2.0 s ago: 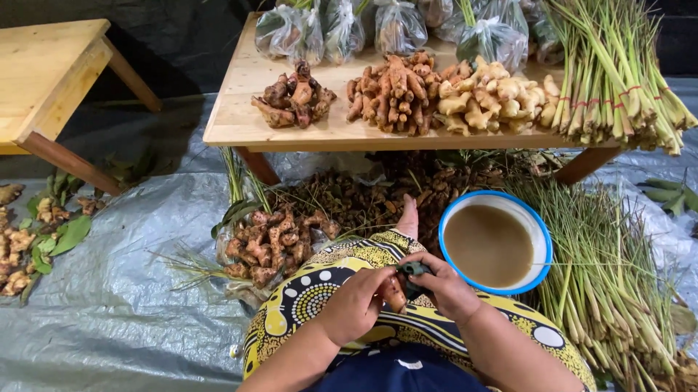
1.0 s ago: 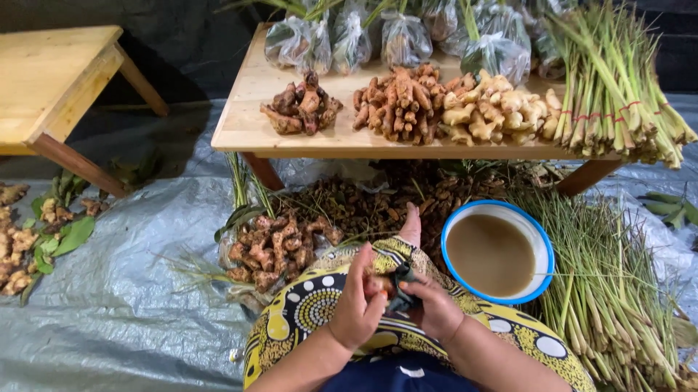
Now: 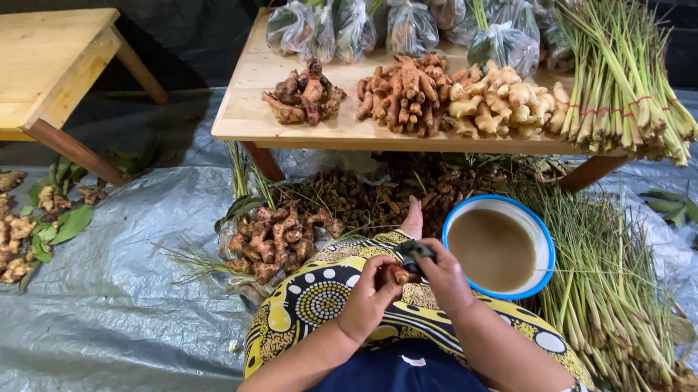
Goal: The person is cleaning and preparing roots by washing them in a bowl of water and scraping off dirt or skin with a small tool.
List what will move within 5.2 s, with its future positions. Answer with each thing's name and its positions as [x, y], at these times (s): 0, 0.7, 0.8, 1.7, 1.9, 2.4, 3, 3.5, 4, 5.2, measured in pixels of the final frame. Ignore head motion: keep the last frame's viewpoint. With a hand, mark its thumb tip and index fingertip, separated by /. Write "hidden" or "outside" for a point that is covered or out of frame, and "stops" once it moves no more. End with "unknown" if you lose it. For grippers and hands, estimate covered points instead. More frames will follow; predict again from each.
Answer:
dark green scouring pad: [413, 256] [417, 264] [417, 267] [368, 206] [364, 223] [342, 208] [343, 216] [339, 191] [359, 213] [344, 240]
knobby reddish galangal root: [394, 275] [324, 231] [314, 214] [363, 225] [361, 204] [347, 200] [340, 201] [338, 209] [335, 205] [345, 213]
left hand: [402, 283]/[400, 265] [314, 230]/[310, 209] [309, 222]/[296, 191] [362, 212]/[360, 190] [356, 203]/[351, 179] [341, 208]/[331, 187] [331, 211]/[321, 188] [334, 204]/[329, 185] [311, 195]/[326, 179] [333, 202]/[342, 188]
right hand: [417, 256]/[412, 248] [422, 262]/[416, 257] [421, 263]/[416, 259] [372, 209]/[365, 196] [375, 231]/[359, 220] [347, 225]/[336, 207] [348, 231]/[335, 218] [342, 208]/[334, 194] [366, 224]/[360, 213] [350, 251]/[340, 241]

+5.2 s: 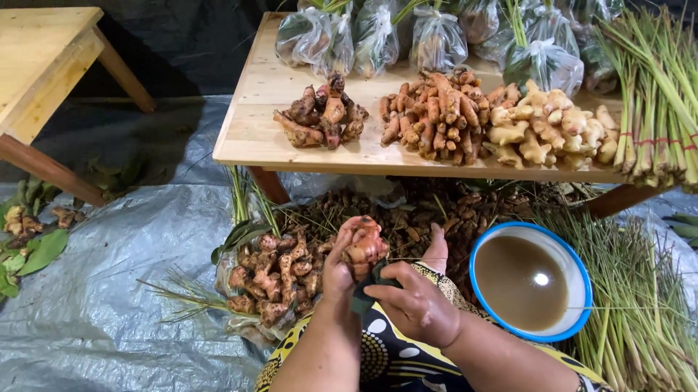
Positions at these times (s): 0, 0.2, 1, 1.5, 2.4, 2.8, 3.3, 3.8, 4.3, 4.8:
dark green scouring pad: [372, 287] [387, 263] [395, 235] [406, 251] [403, 238] [399, 236] [363, 258] [367, 270] [371, 284] [374, 258]
knobby reddish galangal root: [364, 247] [358, 242] [382, 268] [373, 252] [371, 263] [373, 263] [362, 234] [351, 237] [358, 246] [373, 239]
left hand: [351, 235]/[360, 219] [339, 229]/[363, 218] [377, 249]/[391, 268] [341, 234]/[374, 229] [354, 235]/[373, 235] [357, 237]/[372, 237] [324, 235]/[367, 219] [330, 229]/[341, 217] [334, 229]/[354, 223] [347, 237]/[367, 226]
right hand: [378, 298]/[368, 290] [398, 272]/[385, 265] [406, 239]/[390, 226] [401, 240]/[398, 226] [407, 240]/[408, 218] [409, 234]/[399, 222] [378, 259]/[367, 249] [379, 269]/[368, 262] [388, 286]/[373, 276] [377, 264]/[368, 246]

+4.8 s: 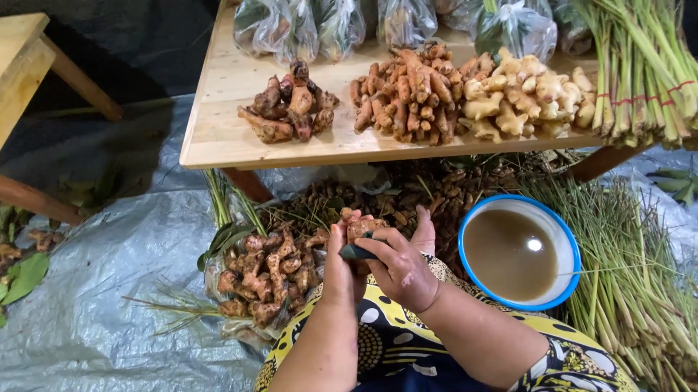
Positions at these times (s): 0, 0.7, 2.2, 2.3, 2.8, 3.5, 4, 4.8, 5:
dark green scouring pad: [359, 249] [370, 244] [372, 251] [370, 247] [373, 249] [364, 251] [372, 256] [375, 265] [375, 267]
knobby reddish galangal root: [360, 229] [362, 237] [353, 231] [353, 226] [360, 228] [356, 227] [363, 233] [369, 240] [369, 241]
left hand: [333, 229]/[353, 215] [345, 233]/[365, 227] [335, 226]/[335, 212] [343, 229]/[336, 212] [349, 232]/[345, 216] [351, 234]/[342, 215] [358, 239]/[348, 218] [360, 246]/[353, 222] [361, 246]/[353, 223]
right hand: [363, 255]/[352, 238] [375, 256]/[363, 247] [381, 258]/[368, 246] [387, 249]/[369, 253] [386, 244]/[365, 246] [368, 261]/[365, 250] [373, 251]/[368, 237] [369, 264]/[370, 249] [369, 262]/[367, 252]

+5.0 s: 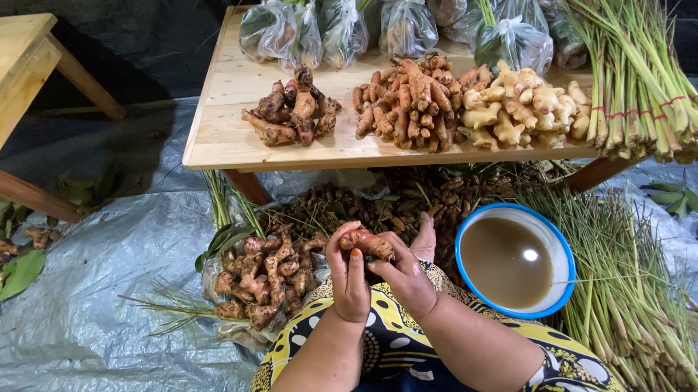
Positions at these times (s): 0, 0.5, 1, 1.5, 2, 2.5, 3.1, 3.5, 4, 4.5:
dark green scouring pad: [372, 270] [388, 264] [391, 252] [401, 251] [368, 268] [396, 244] [423, 302] [424, 305] [430, 306] [432, 305]
knobby reddish galangal root: [366, 244] [372, 244] [365, 240] [358, 242] [360, 241] [377, 232] [327, 206] [336, 136] [355, 93] [368, 105]
left hand: [359, 249]/[352, 226] [361, 244]/[357, 221] [352, 237]/[348, 221] [344, 231]/[347, 219] [347, 235]/[351, 222] [366, 238]/[377, 224] [333, 219]/[324, 193] [331, 153]/[325, 127] [339, 105]/[337, 81] [354, 122]/[352, 117]
right hand: [367, 264]/[365, 255] [381, 241]/[378, 240] [388, 255]/[389, 251] [393, 242]/[395, 237] [365, 279]/[366, 274] [393, 244]/[397, 234] [417, 292]/[413, 284] [418, 294]/[414, 287] [424, 293]/[421, 289] [423, 294]/[421, 289]

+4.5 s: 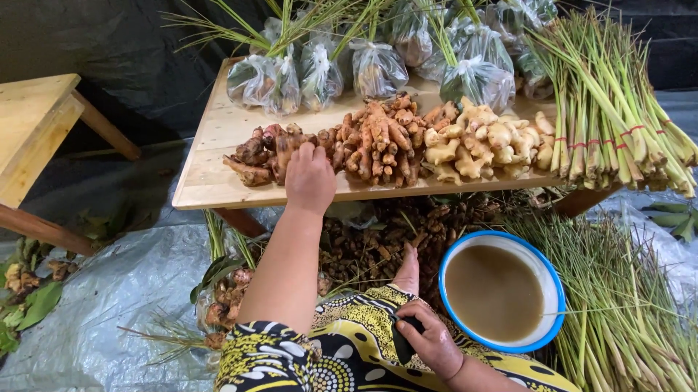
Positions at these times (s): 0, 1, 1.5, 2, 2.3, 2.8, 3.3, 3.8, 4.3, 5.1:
dark green scouring pad: [407, 338] [406, 337] [401, 328] [403, 327] [401, 326] [400, 316] [394, 323] [381, 378] [392, 388] [405, 379]
knobby brown galangal root: [324, 284] [324, 284] [324, 284] [324, 284] [313, 270] [285, 257] [353, 358] outside outside outside
left hand: [324, 158]/[322, 154] [325, 167]/[318, 139] [283, 224]/[281, 214] [285, 268]/[287, 267] [308, 279]/[318, 263] [291, 252]/[286, 236] [338, 319]/[376, 346] [367, 346]/[398, 374] [370, 353]/[400, 385] [382, 378]/[392, 350]
right hand: [398, 326]/[396, 320] [399, 326]/[397, 320] [397, 317]/[394, 308] [396, 314]/[394, 308] [395, 313]/[394, 305] [407, 292]/[400, 288] [399, 339]/[398, 313] [383, 382]/[372, 345] [396, 391]/[381, 353] [409, 375]/[387, 355]

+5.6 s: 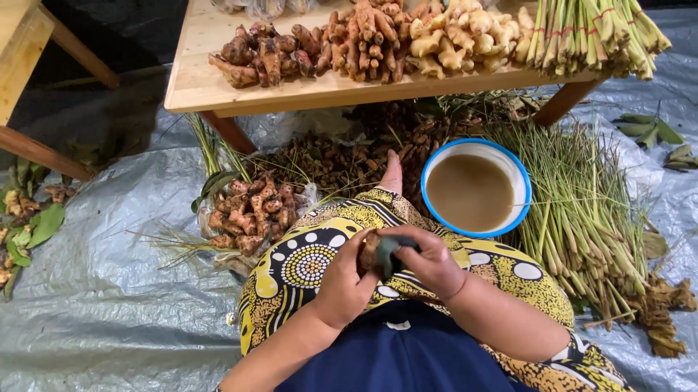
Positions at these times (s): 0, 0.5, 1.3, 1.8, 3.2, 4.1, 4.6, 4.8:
dark green scouring pad: [390, 252] [380, 251] [394, 249] [396, 240] [371, 245] [389, 228] [411, 211] [381, 235]
knobby brown galangal root: [370, 253] [367, 257] [377, 265] [375, 263] [367, 277] [366, 263] stops
left hand: [376, 272]/[373, 232] [374, 265]/[372, 232] [379, 262]/[382, 254] [376, 261]/[373, 256] [363, 257]/[379, 253] [363, 250]/[382, 245] [362, 252]/[388, 249] [358, 245]/[381, 244]
right hand: [399, 252]/[382, 235] [383, 260]/[371, 230] [389, 236]/[381, 233] [393, 226]/[389, 220] [385, 257]/[364, 233] [399, 232]/[388, 209] [421, 206]/[413, 194] [388, 241]/[384, 224]

